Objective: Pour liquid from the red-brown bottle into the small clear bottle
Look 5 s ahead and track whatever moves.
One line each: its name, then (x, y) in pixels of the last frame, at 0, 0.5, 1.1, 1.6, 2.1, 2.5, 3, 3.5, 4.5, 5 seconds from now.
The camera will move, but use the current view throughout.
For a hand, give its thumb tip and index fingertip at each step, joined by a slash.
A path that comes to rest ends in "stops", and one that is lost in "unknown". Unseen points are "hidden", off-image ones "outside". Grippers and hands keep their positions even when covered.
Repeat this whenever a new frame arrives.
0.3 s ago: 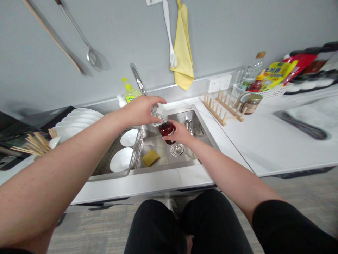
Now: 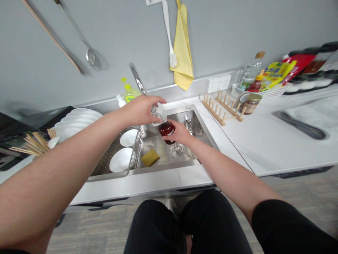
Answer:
red-brown bottle: (167, 131) (167, 131) (167, 131) (167, 131) (168, 135) (164, 145) (183, 174) stops
small clear bottle: (160, 113) (160, 113) (160, 112) (158, 114) (148, 128) (123, 158) (110, 199) (116, 210) (144, 224) (143, 218)
left hand: (161, 122)/(165, 103) (162, 121)/(167, 102) (162, 120)/(168, 102) (161, 121)/(162, 102) (152, 131)/(144, 120) (120, 163)/(114, 153) (101, 213)/(104, 186) (106, 225)/(112, 194) (62, 192)/(48, 199) (46, 199)/(36, 207)
right hand: (162, 138)/(163, 122) (162, 138)/(163, 122) (163, 138)/(164, 121) (163, 138)/(163, 121) (163, 143)/(161, 125) (158, 158)/(158, 131) (175, 191)/(179, 159) (181, 201)/(200, 169) (141, 240)/(150, 203) (142, 235)/(149, 199)

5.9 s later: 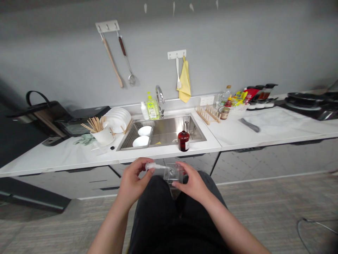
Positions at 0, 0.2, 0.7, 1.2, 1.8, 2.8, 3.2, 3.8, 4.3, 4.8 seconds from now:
small clear bottle: (173, 174) (176, 177) (177, 179) (174, 178) (173, 175) (173, 175) (172, 175) (172, 180) (171, 171) (165, 165)
white spray pump top with tube: (153, 167) (159, 171) (168, 178) (168, 177) (166, 176) (166, 175) (165, 175) (169, 183) (166, 172) (164, 165)
left hand: (155, 171)/(153, 162) (160, 175)/(160, 167) (170, 180)/(173, 176) (163, 182)/(174, 171) (167, 177)/(166, 177) (168, 179)/(169, 164) (167, 178)/(168, 175) (168, 183)/(174, 184) (168, 175)/(167, 172) (167, 176)/(163, 160)
right hand: (175, 183)/(174, 163) (174, 186)/(174, 165) (174, 191)/(174, 170) (174, 190)/(172, 169) (173, 189)/(172, 169) (173, 187)/(172, 168) (172, 188)/(171, 168) (175, 194)/(171, 173) (170, 184)/(171, 165) (167, 176)/(170, 160)

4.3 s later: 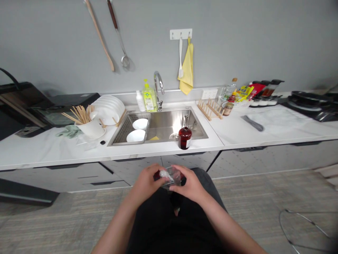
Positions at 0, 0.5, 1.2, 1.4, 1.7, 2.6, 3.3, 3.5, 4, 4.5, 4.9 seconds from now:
red-brown bottle: (185, 138) (185, 138) (185, 138) (185, 138) (185, 138) (185, 138) (185, 138) (185, 137) (176, 139) stops
small clear bottle: (172, 177) (166, 170) (87, 151) (86, 150) (84, 148) stops
white spray pump top with tube: (164, 174) (163, 166) (80, 148) (79, 148) (77, 146) hidden hidden hidden hidden hidden hidden
black bottle cap: (102, 142) (102, 142) (102, 142) (102, 142) (102, 142) (104, 142) (122, 138) (140, 139) (169, 124) (177, 130) (176, 131)
left hand: (167, 178)/(166, 175) (166, 179)/(162, 161) (87, 154)/(77, 149) (84, 155)/(76, 149) (80, 156)/(71, 147) (104, 146)/(103, 137) (124, 137)/(125, 137) (140, 137)/(142, 140) (171, 125)/(167, 124) (178, 130)/(177, 128) (179, 130)/(177, 129)
right hand: (170, 188)/(170, 166) (166, 178)/(170, 160) (173, 165)/(172, 156) (171, 166)/(170, 156) (172, 166)/(170, 156) (171, 167)/(169, 160) (184, 145)/(196, 128) (178, 143)/(188, 126) (171, 145)/(174, 132) (172, 145)/(172, 133) (172, 145)/(172, 133)

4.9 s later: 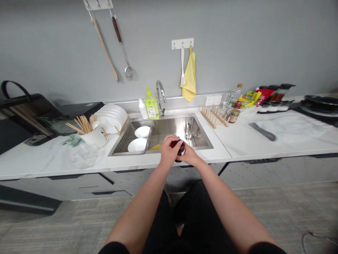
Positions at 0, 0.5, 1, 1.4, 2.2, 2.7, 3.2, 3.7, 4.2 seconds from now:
red-brown bottle: (180, 150) (179, 150) (180, 149) (180, 150) (165, 151) (108, 157) (96, 156) stops
black bottle cap: (178, 143) (178, 144) (178, 142) (178, 143) (165, 144) (101, 150) (88, 149) stops
left hand: (181, 142)/(179, 141) (172, 137)/(176, 134) (182, 140)/(177, 136) (182, 140)/(177, 139) (173, 153)/(163, 143) (115, 156)/(104, 152) (108, 157)/(96, 160) (136, 157)/(134, 154) (152, 142)/(147, 151)
right hand: (174, 157)/(174, 144) (174, 158)/(175, 142) (175, 158)/(174, 145) (175, 158)/(174, 144) (172, 167)/(170, 151) (174, 158)/(173, 151) (174, 157)/(173, 151) (176, 153)/(176, 150) (177, 152)/(187, 154)

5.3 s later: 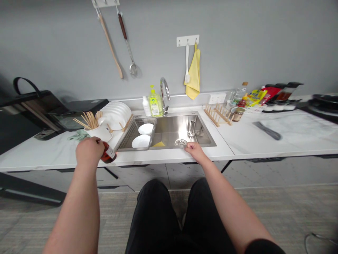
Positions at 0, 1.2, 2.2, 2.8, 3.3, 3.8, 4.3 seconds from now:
red-brown bottle: (107, 153) (183, 146) stops
small clear bottle: (89, 154) (89, 154) (85, 154) (104, 160) (173, 173) (178, 191) (178, 187)
white spray pump top with tube: hidden hidden hidden (101, 155) (173, 164) (175, 178) (175, 176)
left hand: (105, 139)/(100, 144) (166, 141)/(166, 139) (100, 152)/(75, 154) (115, 160)/(100, 158) (178, 176)/(167, 163) (178, 185)/(182, 175) (182, 184)/(176, 169)
right hand: (183, 147)/(193, 150) (178, 154)/(182, 139) (178, 154)/(181, 140) (179, 156)/(185, 136) (175, 186)/(178, 160) (176, 200)/(174, 175) (173, 194)/(176, 175)

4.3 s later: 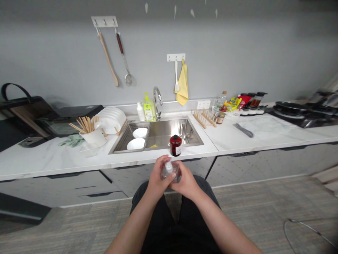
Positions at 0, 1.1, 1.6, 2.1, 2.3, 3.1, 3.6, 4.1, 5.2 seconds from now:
small clear bottle: (171, 173) (170, 174) (170, 174) (170, 175) (170, 174) (168, 175) (166, 174) (161, 164) (154, 149)
white spray pump top with tube: (168, 167) (167, 170) (167, 168) (166, 170) (166, 168) (158, 162) (154, 164) (110, 159) (102, 152)
left hand: (174, 172)/(169, 161) (171, 176)/(166, 156) (169, 173)/(164, 156) (171, 177)/(165, 157) (170, 173)/(165, 157) (160, 163)/(157, 154) (156, 164)/(154, 161) (113, 156)/(109, 156) (106, 150)/(105, 151)
right hand: (167, 183)/(169, 166) (166, 187)/(167, 167) (167, 187)/(168, 168) (166, 187)/(167, 168) (167, 187)/(167, 168) (165, 186)/(168, 167) (165, 184)/(168, 166) (161, 173)/(162, 159) (154, 156)/(160, 141)

